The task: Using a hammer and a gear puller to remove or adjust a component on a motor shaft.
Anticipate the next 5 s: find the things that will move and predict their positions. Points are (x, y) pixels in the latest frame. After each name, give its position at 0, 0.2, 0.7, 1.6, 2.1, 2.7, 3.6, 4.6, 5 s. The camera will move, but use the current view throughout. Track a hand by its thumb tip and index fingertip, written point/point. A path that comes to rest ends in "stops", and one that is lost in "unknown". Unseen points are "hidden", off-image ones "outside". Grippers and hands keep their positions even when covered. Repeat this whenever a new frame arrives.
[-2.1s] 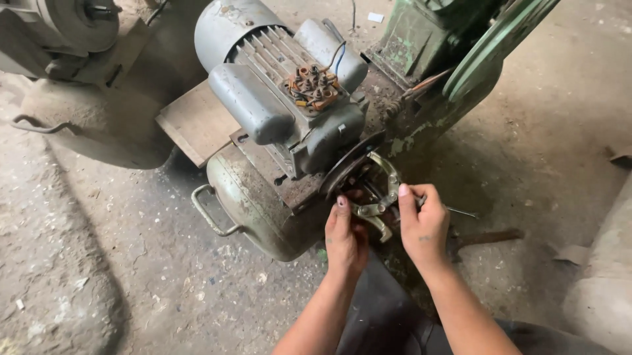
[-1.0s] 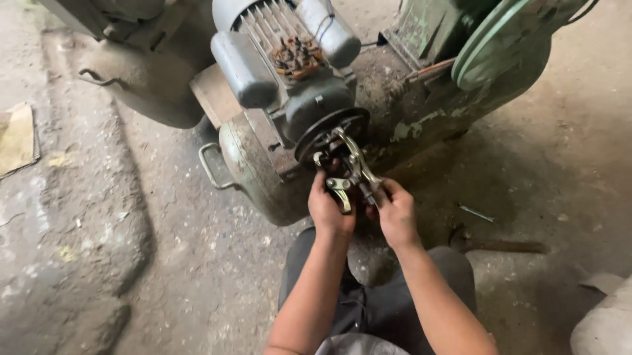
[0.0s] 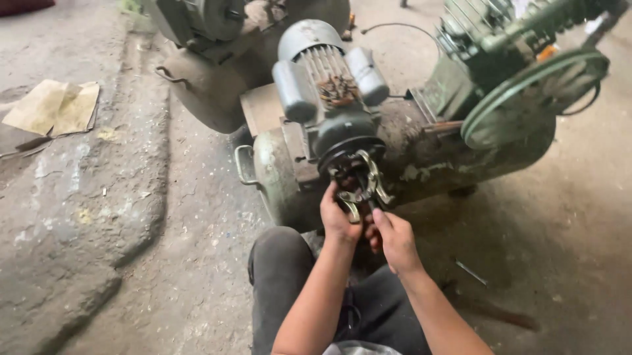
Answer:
right hand: (375, 210)/(368, 218) (369, 214)/(378, 213) (376, 210)/(377, 218) (368, 216)/(383, 212) (380, 217)/(389, 214) (389, 205)/(386, 206) (378, 205)/(378, 206) (368, 218)/(379, 211) (382, 210)/(367, 229)

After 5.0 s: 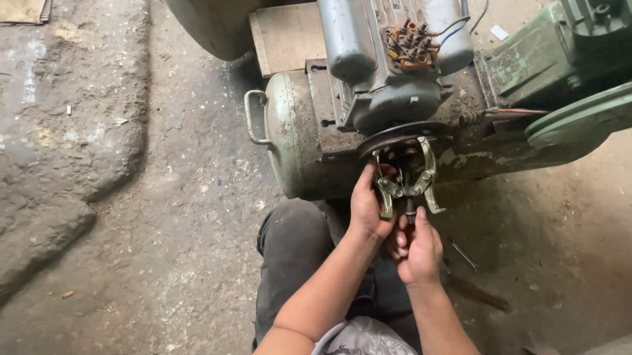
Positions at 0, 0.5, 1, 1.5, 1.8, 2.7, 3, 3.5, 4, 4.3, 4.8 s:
metal gear puller: (406, 187) (404, 188) (401, 186) (401, 187) (403, 186) (396, 188) (408, 187) (388, 196) (401, 188) (394, 184) (400, 178)
silver wrench: (463, 254) (463, 254) (463, 254) (463, 254) (463, 254) (463, 254) (463, 254) (463, 254) (463, 254) (457, 225) (460, 221)
left hand: (375, 157)/(394, 169) (374, 162)/(389, 171) (373, 160)/(386, 167) (370, 162)/(383, 171) (374, 159)/(389, 175) (381, 163)/(387, 169) (397, 159)/(398, 165) (376, 177)/(379, 175) (387, 170)/(389, 172) (380, 170)/(383, 167) (385, 167)/(389, 165)
right hand: (424, 208)/(400, 226) (405, 214)/(408, 216) (421, 212)/(394, 229) (422, 214)/(403, 225) (410, 212)/(395, 225) (395, 214)/(386, 223) (399, 237)/(396, 229) (460, 264)/(462, 261) unknown

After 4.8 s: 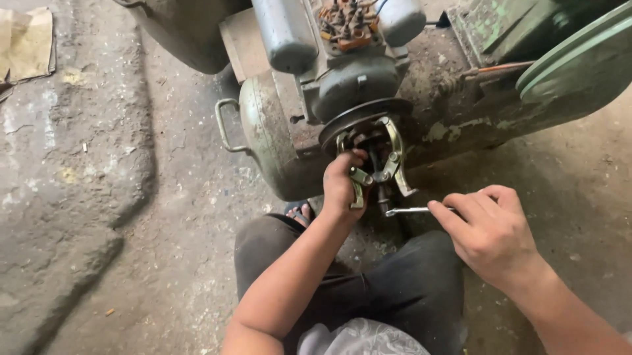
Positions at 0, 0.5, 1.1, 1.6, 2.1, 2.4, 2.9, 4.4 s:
silver wrench: (425, 210) (419, 210) (407, 202) (428, 215) (412, 231) (405, 221) (418, 229) (464, 199)
left hand: (358, 160)/(362, 157) (358, 159)/(364, 158) (360, 162)/(367, 156) (363, 157)/(360, 161) (367, 152)/(352, 156) (341, 138)/(350, 137) (359, 169)/(347, 170) (362, 144)/(370, 147)
right hand: (450, 204)/(434, 208) (445, 205)/(441, 228) (408, 207)/(410, 206) (407, 201)/(409, 213) (422, 237)/(430, 232) (413, 230)/(424, 224) (393, 227)/(428, 208) (466, 211)/(456, 209)

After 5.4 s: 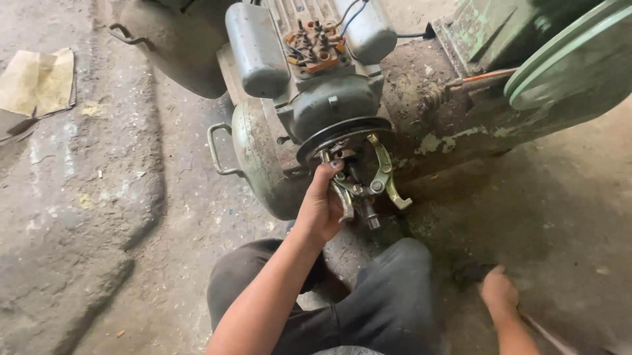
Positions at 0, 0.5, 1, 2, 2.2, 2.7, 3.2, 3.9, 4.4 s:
claw hammer with wooden handle: (513, 311) (516, 248) (460, 250) (507, 244) (472, 260) (545, 239) (513, 275) (508, 318) (508, 318)
left hand: (340, 163)/(355, 154) (339, 159)/(342, 167) (341, 163)/(348, 168) (333, 165)/(353, 159) (333, 166)/(352, 162) (335, 168)/(353, 159) (334, 167)/(352, 161) (336, 156)/(351, 154) (336, 161)/(344, 161)
right hand: (487, 280)/(497, 273) (496, 254)/(511, 265) (463, 248)/(495, 213) (477, 246)/(486, 251) (458, 256)/(471, 237) (520, 256)/(528, 234) (491, 266)/(500, 285) (459, 272)/(459, 267) (459, 260)/(464, 263)

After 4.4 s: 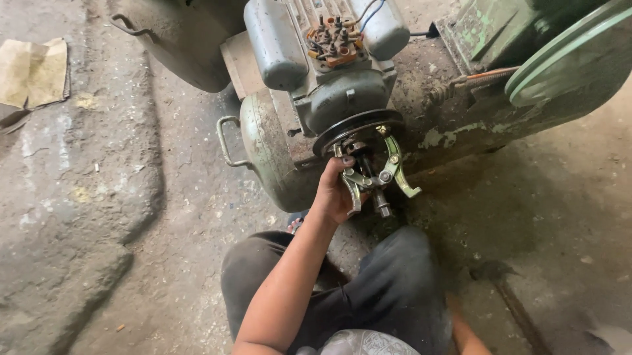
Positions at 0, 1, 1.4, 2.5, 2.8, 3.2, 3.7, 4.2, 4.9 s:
silver wrench: hidden (424, 212) (418, 217) (441, 215) (434, 211) (417, 206) (387, 227) (425, 211) (426, 203)
left hand: (353, 156)/(360, 157) (355, 158)/(364, 151) (353, 159)/(364, 147) (358, 160)/(371, 153) (356, 158)/(367, 150) (349, 158)/(368, 144) (349, 161)/(365, 150) (359, 155)/(371, 147) (356, 163)/(368, 153)
right hand: (458, 253)/(462, 256) (434, 210)/(429, 202) (454, 210)/(437, 213) (402, 221)/(451, 231) (398, 218)/(451, 223) (398, 212)/(444, 217) (368, 233)/(361, 253) (409, 218)/(456, 221) (406, 210)/(445, 206)

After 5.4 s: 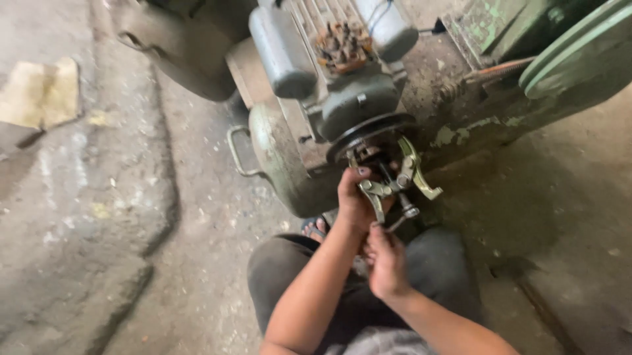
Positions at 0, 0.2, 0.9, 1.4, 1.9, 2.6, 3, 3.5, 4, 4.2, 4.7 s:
metal gear puller: (392, 182) (390, 180) (383, 185) (381, 189) (387, 189) (388, 199) (389, 197) (376, 206) (480, 236) (496, 243) (476, 254)
silver wrench: (394, 226) (408, 217) (395, 228) (410, 221) (436, 227) (427, 205) (430, 218) (374, 250) (508, 240) (522, 248) (484, 255)
left hand: (367, 172)/(384, 156) (368, 170)/(371, 172) (361, 160)/(382, 158) (354, 175)/(368, 176) (356, 161)/(380, 161) (382, 180)/(374, 176) (361, 187)/(365, 184) (368, 195)/(368, 190) (370, 188)/(350, 181) (342, 171)/(340, 162) (373, 141)/(363, 125)
right hand: (373, 229)/(374, 253) (403, 224)/(404, 249) (391, 232)/(387, 254) (401, 227)/(419, 230) (430, 233)/(451, 223) (392, 220)/(395, 227) (396, 222)/(397, 231) (370, 236)/(382, 215) (474, 241)/(474, 248) (497, 248)/(501, 254) (475, 267)/(479, 271)

